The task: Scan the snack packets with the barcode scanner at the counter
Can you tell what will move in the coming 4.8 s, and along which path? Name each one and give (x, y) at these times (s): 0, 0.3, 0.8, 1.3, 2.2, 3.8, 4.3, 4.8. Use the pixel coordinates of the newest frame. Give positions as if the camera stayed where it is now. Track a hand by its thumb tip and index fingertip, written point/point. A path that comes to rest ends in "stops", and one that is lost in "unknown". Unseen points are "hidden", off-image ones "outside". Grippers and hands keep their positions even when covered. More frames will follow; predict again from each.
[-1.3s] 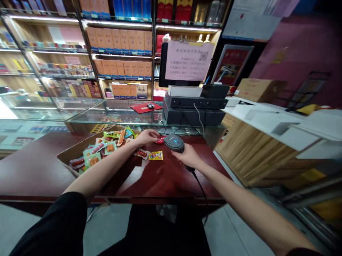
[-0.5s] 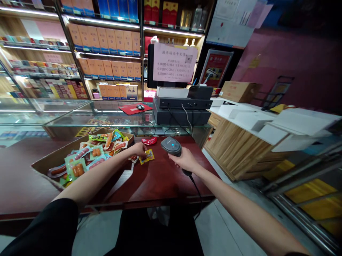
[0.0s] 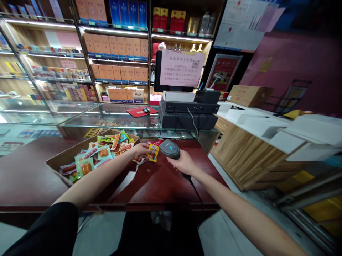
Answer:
gray barcode scanner: (170, 150) (170, 151) (162, 148) (135, 141) (180, 156) (184, 163) (161, 154) (146, 148)
mini sausage packet with yellow back: (139, 159) (139, 159) (139, 159) (139, 159) hidden (162, 157) (133, 141) (102, 156)
right hand: (167, 158)/(169, 159) (167, 160)/(168, 159) (159, 157)/(161, 157) (132, 151)/(134, 150) (177, 165)/(180, 165) (183, 173)/(181, 167) (160, 164)/(160, 162) (146, 158)/(147, 155)

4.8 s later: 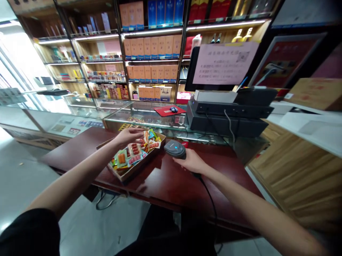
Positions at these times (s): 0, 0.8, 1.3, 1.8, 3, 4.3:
gray barcode scanner: (175, 150) (203, 133) (202, 136) (204, 136) (172, 152) (160, 190)
red snack packet: (185, 144) (184, 144) (185, 136) (186, 131) hidden hidden
left hand: (146, 135)/(145, 132) (183, 145)/(177, 143) (185, 135)/(180, 135) (185, 131)/(180, 130) (180, 156)/(181, 156) (166, 195)/(168, 197)
right hand: (175, 160)/(175, 156) (201, 137)/(199, 134) (201, 141)/(198, 138) (202, 141)/(200, 138) (176, 167)/(173, 152) (146, 162)/(142, 151)

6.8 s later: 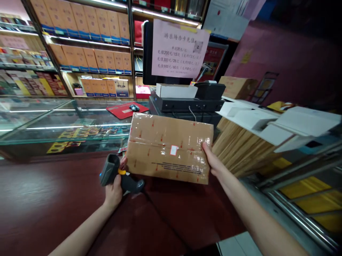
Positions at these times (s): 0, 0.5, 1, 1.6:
gray barcode scanner: hidden (111, 174) (111, 172) (121, 171)
shallow cardboard box: (169, 149) (182, 155) (182, 144) (191, 141)
right hand: (203, 144)/(196, 146) (222, 147)/(211, 147) (220, 154)/(204, 157) (224, 161)/(206, 160)

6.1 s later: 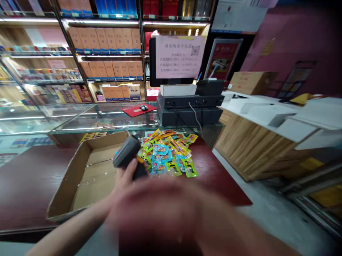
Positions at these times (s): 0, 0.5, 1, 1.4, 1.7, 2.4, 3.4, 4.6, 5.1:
gray barcode scanner: (128, 153) (161, 142) (181, 118) (178, 120) (164, 134) (161, 140) (164, 137) (181, 125) (179, 126)
blue snack packet: (160, 150) (163, 149) (164, 148) (152, 141) (145, 134) (141, 137) (139, 133) (112, 162) (112, 162)
long yellow snack packet: hidden hidden hidden hidden hidden hidden hidden (154, 135) (151, 126)
left hand: (137, 159)/(140, 163) (167, 143)/(170, 151) (164, 148)/(164, 142) (156, 143)/(152, 142) (147, 133)/(142, 133) (144, 133)/(140, 135) (142, 130)/(139, 132) (155, 139)/(152, 136) (152, 133)/(149, 131)

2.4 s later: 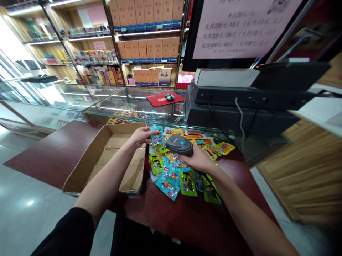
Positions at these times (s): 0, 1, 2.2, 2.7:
gray barcode scanner: (180, 146) (185, 143) (214, 133) (210, 134)
blue snack packet: (157, 135) (155, 131) (121, 155) (121, 155)
long yellow snack packet: hidden hidden (174, 135) (172, 123)
left hand: (160, 132)/(157, 132) (159, 128)/(156, 128) (174, 139)/(171, 134) (170, 133)/(168, 129)
right hand: (180, 156)/(176, 150) (183, 154)/(183, 154) (207, 144)/(213, 150) (204, 145)/(209, 149)

